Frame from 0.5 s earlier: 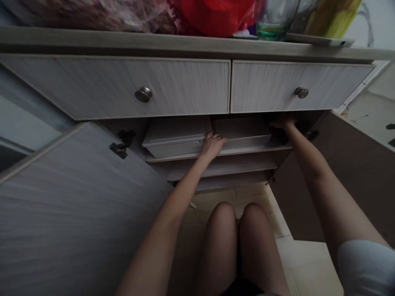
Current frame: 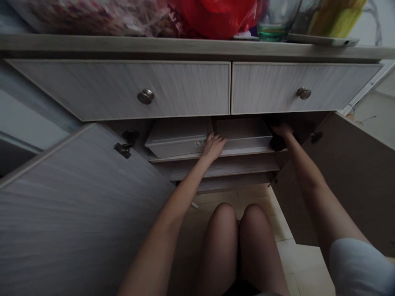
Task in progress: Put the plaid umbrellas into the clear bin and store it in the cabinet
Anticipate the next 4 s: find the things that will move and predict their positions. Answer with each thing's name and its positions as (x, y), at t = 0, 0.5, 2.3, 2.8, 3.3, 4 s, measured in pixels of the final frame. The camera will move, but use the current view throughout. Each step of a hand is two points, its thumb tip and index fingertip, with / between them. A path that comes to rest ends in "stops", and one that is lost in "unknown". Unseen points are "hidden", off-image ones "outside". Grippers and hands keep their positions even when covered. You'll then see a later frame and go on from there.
left cabinet door: (79, 215) (79, 215) (79, 215) (78, 225) (183, 165) (182, 155)
right cabinet door: (343, 183) (343, 183) (343, 183) (313, 174) (282, 166) (274, 154)
right hand: (268, 127)/(277, 120) (271, 137)/(277, 131) unknown

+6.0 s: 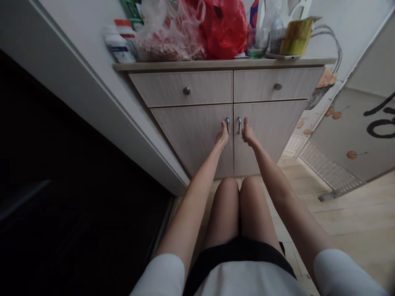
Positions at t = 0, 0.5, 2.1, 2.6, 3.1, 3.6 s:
left cabinet door: (197, 140) (197, 140) (146, 170) (135, 171) (132, 168) (132, 168)
right cabinet door: (266, 135) (265, 135) (312, 155) (326, 154) (323, 152) (323, 152)

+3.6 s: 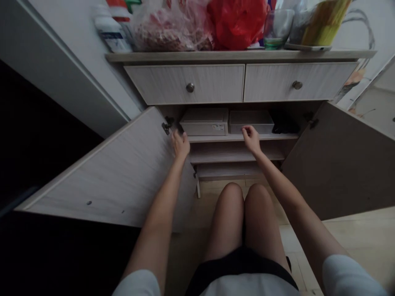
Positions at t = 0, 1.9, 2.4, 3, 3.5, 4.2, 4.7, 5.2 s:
clear plastic bin: (251, 123) (254, 123) (250, 182) (247, 187) stops
black patterned folding umbrella: (280, 123) (280, 123) (280, 123) (280, 123) (275, 119) (274, 128) (246, 179) (243, 175)
left hand: (185, 132)/(180, 130) (230, 127)/(229, 124) (221, 193)/(218, 180) (214, 194)/(214, 184) (214, 197)/(220, 194) (214, 194)/(218, 187) stops
right hand: (243, 128)/(241, 130) (282, 129)/(281, 128) (287, 189)/(282, 190) (280, 185)/(279, 186) (271, 126)/(276, 123) (284, 137)/(282, 133) (268, 180)/(255, 172) (259, 175)/(252, 172)

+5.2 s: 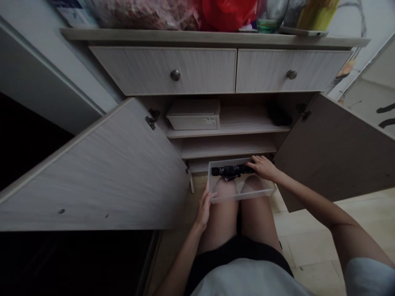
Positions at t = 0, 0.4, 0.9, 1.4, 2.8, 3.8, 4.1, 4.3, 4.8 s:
navy plaid folding umbrella: (277, 116) (277, 116) (275, 112) (267, 125) (238, 178) (238, 174) (238, 176) (240, 179) hidden
dark blue folding umbrella: (284, 115) (284, 115) (284, 115) (284, 115) (284, 115) (278, 113) (268, 126) (259, 155) (243, 188)
right hand: (253, 169)/(246, 166) (260, 135)/(262, 127) (275, 122)/(277, 118) (280, 128)/(278, 127) (248, 183)/(245, 175) (276, 121)/(280, 119) (277, 133)/(277, 131) (279, 161)/(272, 152) (262, 188)/(250, 178)

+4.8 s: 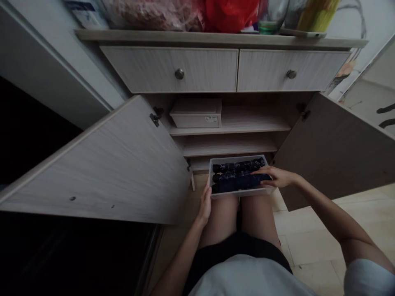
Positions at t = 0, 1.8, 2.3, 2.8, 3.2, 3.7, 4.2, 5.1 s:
clear plastic bin: hidden hidden (247, 178) (248, 176) (257, 177) (276, 173) (275, 174) (260, 176)
white plastic drawer case: (196, 113) (195, 114) (199, 118) (201, 120) (198, 132) (207, 161) (207, 167) (228, 175)
black patterned folding umbrella: hidden hidden (245, 166) (245, 166) (256, 167) (276, 162) (273, 163) (270, 164)
navy plaid folding umbrella: hidden hidden (246, 177) (247, 176) (255, 177) (274, 172) (272, 174) (271, 175)
dark blue folding umbrella: (242, 183) hidden (247, 186) (248, 185) (256, 186) (275, 182) (274, 186) (275, 187)

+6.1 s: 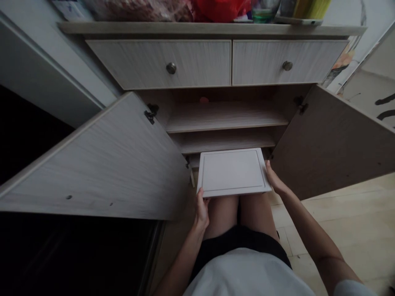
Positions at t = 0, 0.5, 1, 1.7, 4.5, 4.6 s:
left cabinet door: (109, 164) (109, 164) (109, 164) (109, 164) (153, 159) (164, 155)
right cabinet door: (332, 141) (332, 141) (332, 141) (332, 141) (308, 147) hidden
white plastic drawer case: (233, 172) (233, 162) (227, 114) (226, 109) (227, 106) (227, 106)
left hand: (202, 188)/(206, 183) (202, 175)/(203, 171) (203, 117)/(205, 117) (220, 131)/(217, 120) (142, 192)/(144, 187) (162, 182)/(163, 180)

